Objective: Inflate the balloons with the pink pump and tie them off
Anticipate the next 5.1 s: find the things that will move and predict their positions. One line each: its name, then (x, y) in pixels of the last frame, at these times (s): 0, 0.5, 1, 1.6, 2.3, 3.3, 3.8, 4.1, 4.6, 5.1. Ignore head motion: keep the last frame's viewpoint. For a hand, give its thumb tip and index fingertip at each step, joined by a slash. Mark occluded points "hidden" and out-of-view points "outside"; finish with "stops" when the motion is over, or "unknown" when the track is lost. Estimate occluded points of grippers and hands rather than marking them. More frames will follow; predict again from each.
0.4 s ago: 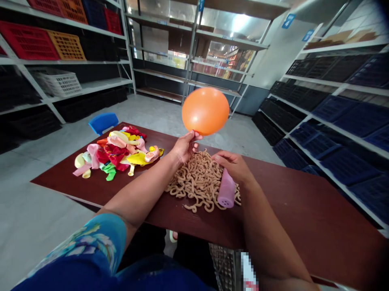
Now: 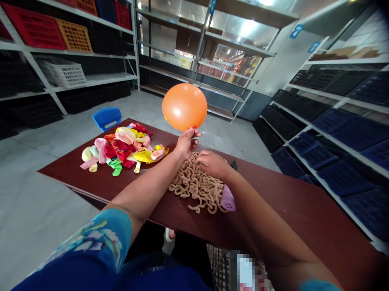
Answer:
orange balloon: (184, 107) (199, 108) (210, 112) (226, 136) (229, 130) (224, 126) (223, 130) (224, 129) (227, 131) (218, 101)
piece of beige yarn: hidden (204, 151) (210, 146) (240, 138) (227, 133) (217, 135) (221, 136) (216, 137) (197, 139) (205, 139)
left hand: (194, 128)/(196, 132) (195, 129)/(197, 133) (206, 137)/(208, 143) (207, 141)/(205, 148) (209, 140)/(209, 147) (210, 141)/(212, 145) (211, 143)/(213, 147) (212, 143)/(212, 149) (209, 144)/(207, 144) (210, 137)/(210, 137)
right hand: (199, 165)/(195, 166) (209, 150)/(210, 149) (217, 136)/(217, 134) (267, 118)/(266, 113) (250, 117)/(252, 112) (232, 123)/(233, 121) (237, 121)/(238, 119) (230, 116)/(231, 115) (209, 129)/(208, 132) (205, 139)/(198, 139)

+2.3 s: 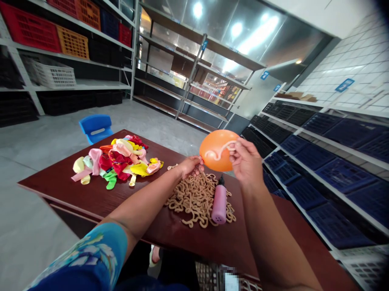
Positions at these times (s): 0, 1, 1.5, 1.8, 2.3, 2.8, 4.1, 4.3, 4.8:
orange balloon: (220, 150) (216, 146) (214, 149) (215, 149) (218, 151) (213, 127) (207, 141) (208, 148) (204, 146)
piece of beige yarn: (219, 154) (211, 155) (214, 155) (210, 155) (193, 156) (200, 156) stops
left hand: (203, 157)/(202, 163) (204, 158)/(206, 162) (204, 160)/(206, 164) (205, 160)/(205, 165) (203, 160)/(201, 160) (205, 155)/(205, 155) (198, 155)/(198, 162) (198, 156)/(200, 163) (200, 157)/(200, 165)
right hand: (237, 144)/(238, 140) (224, 146)/(224, 144) (227, 145)/(228, 143) (222, 140)/(222, 139) (205, 149)/(204, 151) (200, 157)/(193, 155) (202, 164)/(199, 164) (202, 161)/(200, 158) (201, 160)/(202, 161)

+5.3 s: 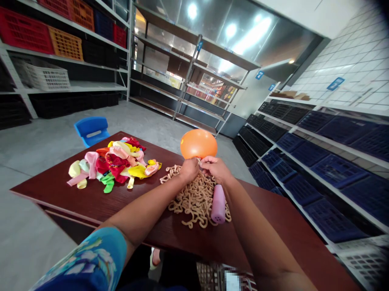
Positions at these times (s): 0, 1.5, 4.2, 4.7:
peach printed birthday balloon: (152, 168) (152, 168) (187, 148) (192, 153)
left hand: (199, 162)/(199, 167) (200, 159)/(201, 166) (191, 162)/(193, 158) (198, 160)/(203, 161)
right hand: (200, 164)/(202, 165) (203, 157)/(203, 159) (190, 142)/(191, 143) (197, 152)/(196, 150)

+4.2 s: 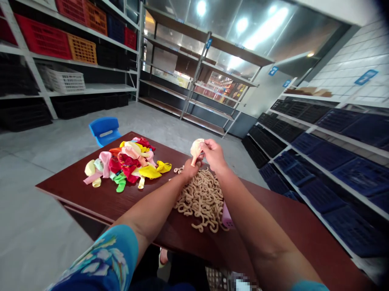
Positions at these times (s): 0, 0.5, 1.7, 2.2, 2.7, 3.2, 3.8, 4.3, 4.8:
pink hand pump: (226, 213) (226, 213) (212, 170) (211, 174) (210, 174) (209, 174) (213, 170) (210, 173) (218, 172)
peach printed birthday balloon: (197, 149) (202, 155) (171, 153) (171, 154) (175, 156) (177, 157) (161, 145) (173, 136) (158, 130)
left hand: (201, 163)/(203, 159) (208, 162)/(213, 162) (182, 147)/(183, 141) (182, 147)/(183, 142) (190, 151)/(189, 147) (192, 146)/(194, 148) (181, 143)/(178, 141) (191, 148)/(186, 149) (180, 140)/(174, 141)
right hand: (201, 143)/(201, 144) (208, 153)/(206, 151) (215, 180)/(215, 164) (217, 182)/(214, 168) (215, 181)/(213, 169) (210, 181)/(217, 168) (219, 179)/(222, 176) (215, 181)/(219, 179) (223, 179)/(225, 176)

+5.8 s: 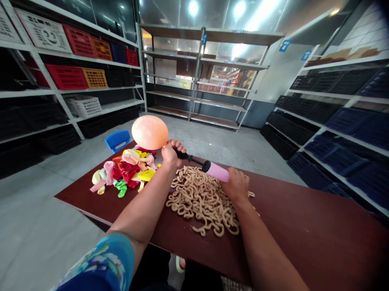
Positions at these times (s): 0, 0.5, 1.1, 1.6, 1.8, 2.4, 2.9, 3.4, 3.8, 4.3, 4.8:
peach printed birthday balloon: (150, 133) (149, 133) (162, 133) (150, 134) (160, 136) (144, 136) (155, 136) (154, 136) (151, 135) (153, 136) (143, 133)
left hand: (178, 143)/(172, 146) (177, 142)/(172, 146) (185, 148)/(180, 150) (174, 146)/(171, 147) (183, 150)/(180, 151) (170, 145)/(166, 148) (180, 148)/(177, 150) (178, 149)/(175, 150) (178, 147)/(175, 150) (180, 149)/(177, 152) (172, 146)/(168, 147)
right hand: (225, 177)/(228, 174) (228, 175)/(230, 171) (217, 180)/(220, 174) (231, 180)/(232, 174) (219, 178)/(223, 174) (233, 180)/(233, 174) (221, 180)/(223, 171) (229, 178)/(229, 172) (224, 179)/(226, 169) (224, 179)/(226, 171) (234, 178)/(233, 171)

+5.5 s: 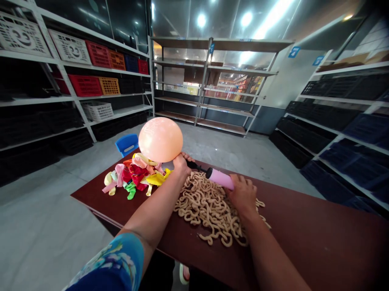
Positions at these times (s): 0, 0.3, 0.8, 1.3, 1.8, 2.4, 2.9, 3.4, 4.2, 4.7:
pink hand pump: (216, 175) (226, 178) (215, 176) (217, 177) (234, 194) (246, 206) (250, 210) (258, 219) stops
peach printed birthday balloon: (160, 140) (156, 140) (164, 137) (160, 139) (175, 141) (198, 137) (213, 140) (272, 166) (295, 173) (197, 132)
left hand: (186, 154)/(183, 155) (181, 153)/(178, 155) (188, 154)/(185, 157) (187, 154)/(184, 156) (201, 160)/(198, 163) (206, 162)/(202, 165) (220, 174)/(212, 174) (228, 197)/(226, 192) (236, 176)/(233, 186) (197, 151)/(196, 155)
right hand: (230, 186)/(231, 177) (243, 186)/(242, 180) (229, 187)/(229, 175) (230, 187)/(231, 178) (214, 187)/(214, 172) (236, 187)/(245, 184) (220, 177)/(221, 170) (223, 181)/(216, 182) (238, 175)/(234, 171) (202, 188)/(204, 186)

